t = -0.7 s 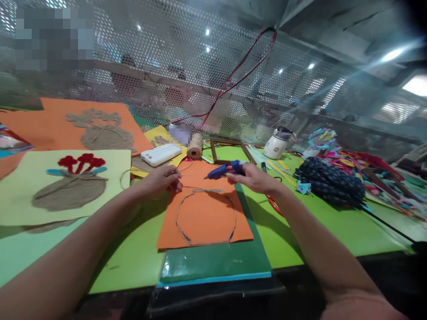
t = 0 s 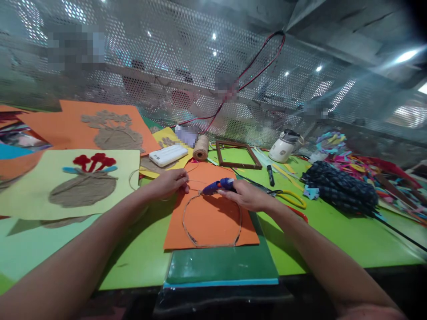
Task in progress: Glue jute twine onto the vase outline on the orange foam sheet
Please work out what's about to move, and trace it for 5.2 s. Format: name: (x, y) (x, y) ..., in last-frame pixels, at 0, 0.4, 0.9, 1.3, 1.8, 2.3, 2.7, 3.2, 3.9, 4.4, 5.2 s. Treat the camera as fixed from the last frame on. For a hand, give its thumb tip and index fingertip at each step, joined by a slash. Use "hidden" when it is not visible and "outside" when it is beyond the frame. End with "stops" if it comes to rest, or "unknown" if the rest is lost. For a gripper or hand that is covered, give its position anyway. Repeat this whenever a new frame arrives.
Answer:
blue hot glue gun: (220, 186) (220, 185) (220, 185) (219, 185) (218, 185) (226, 183) (230, 183) (235, 182) (242, 180) stops
right hand: (218, 193)/(223, 198) (217, 192)/(223, 196) (217, 192)/(226, 196) (217, 192)/(225, 196) (218, 192)/(225, 196) (224, 191)/(226, 193) (228, 190)/(229, 191) (233, 189)/(232, 191) (240, 187)/(243, 191) stops

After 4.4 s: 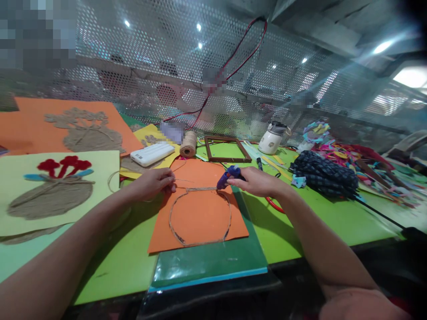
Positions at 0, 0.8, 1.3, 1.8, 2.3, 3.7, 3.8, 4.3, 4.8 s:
blue hot glue gun: (230, 175) (230, 175) (227, 175) (210, 182) (207, 183) (206, 184) (206, 185) stops
right hand: (228, 182)/(230, 185) (227, 182)/(231, 187) (226, 181)/(228, 186) (208, 188)/(212, 192) (205, 189)/(211, 194) (203, 191)/(214, 196) (203, 192)/(215, 198) (202, 194)/(212, 201) (202, 195)/(212, 202)

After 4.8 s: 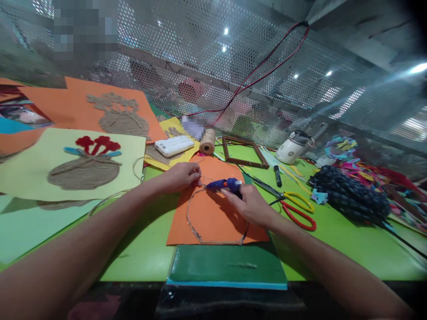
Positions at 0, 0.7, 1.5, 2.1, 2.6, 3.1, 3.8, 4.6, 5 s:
blue hot glue gun: (225, 185) (227, 184) (226, 188) (229, 184) (226, 185) (226, 186) (229, 183) (262, 176) (270, 159)
jute twine strand: (200, 180) (201, 179) (201, 180) (200, 179) (199, 179) (200, 180) (199, 179) (199, 171) (202, 165)
left hand: (200, 177)/(198, 180) (198, 178)/(199, 182) (198, 177)/(201, 180) (199, 177)/(199, 180) (200, 177)/(198, 179) (199, 178)/(199, 179) (201, 177)/(199, 179) (203, 164)/(198, 168) (206, 164)/(201, 166)
right hand: (223, 192)/(231, 201) (225, 191)/(237, 200) (224, 197)/(228, 199) (228, 192)/(238, 200) (225, 193)/(237, 202) (225, 194)/(233, 201) (228, 190)/(237, 199) (262, 182)/(265, 191) (265, 164)/(264, 169)

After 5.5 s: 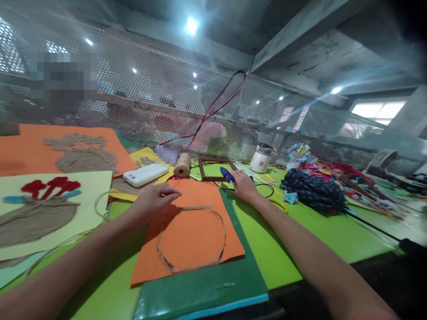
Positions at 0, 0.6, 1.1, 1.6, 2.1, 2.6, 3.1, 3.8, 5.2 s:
jute twine strand: (179, 195) (188, 203) (200, 206) stops
left hand: (182, 194)/(180, 196) (188, 204)/(190, 204) (191, 204)/(193, 207) (191, 206)/(193, 209) (191, 206)/(192, 212) stops
right hand: (236, 182)/(228, 170) (234, 180)/(232, 176) (212, 205)/(212, 206) (217, 200)/(215, 204) (216, 204)/(214, 208) (216, 207)/(211, 209) (214, 209)/(210, 212) (219, 210)/(212, 211) (215, 211)/(212, 214)

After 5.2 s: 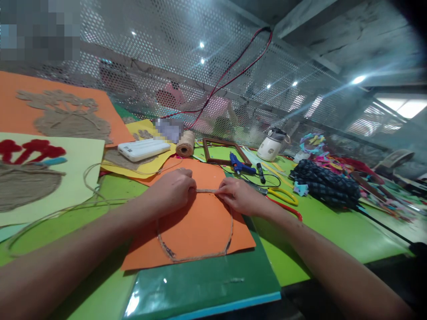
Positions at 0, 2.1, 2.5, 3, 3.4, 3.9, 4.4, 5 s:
jute twine strand: (205, 190) (193, 190) (193, 191) (189, 191) stops
left hand: (191, 188)/(192, 197) (178, 192)/(172, 200) (176, 189)/(174, 197) stops
right hand: (219, 196)/(215, 199) (221, 198)/(209, 196) (220, 198)/(210, 195) (219, 198)/(202, 192) (212, 198)/(194, 193) (213, 197)/(194, 193) (213, 199)/(198, 194) (216, 198)/(205, 196)

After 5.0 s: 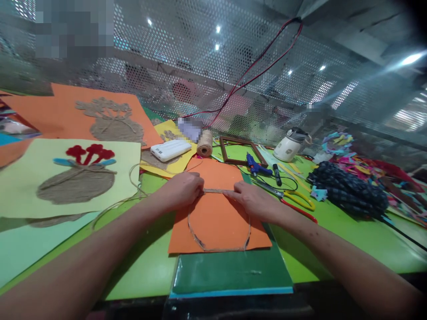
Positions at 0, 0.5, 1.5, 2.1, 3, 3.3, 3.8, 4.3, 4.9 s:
right hand: (235, 198)/(224, 195) (239, 197)/(224, 190) (224, 194)/(213, 193) (221, 197)/(212, 195) (222, 194)/(210, 192) (233, 189)/(225, 187) (275, 183)/(279, 189) (295, 211)/(289, 196) (299, 212)/(283, 193)

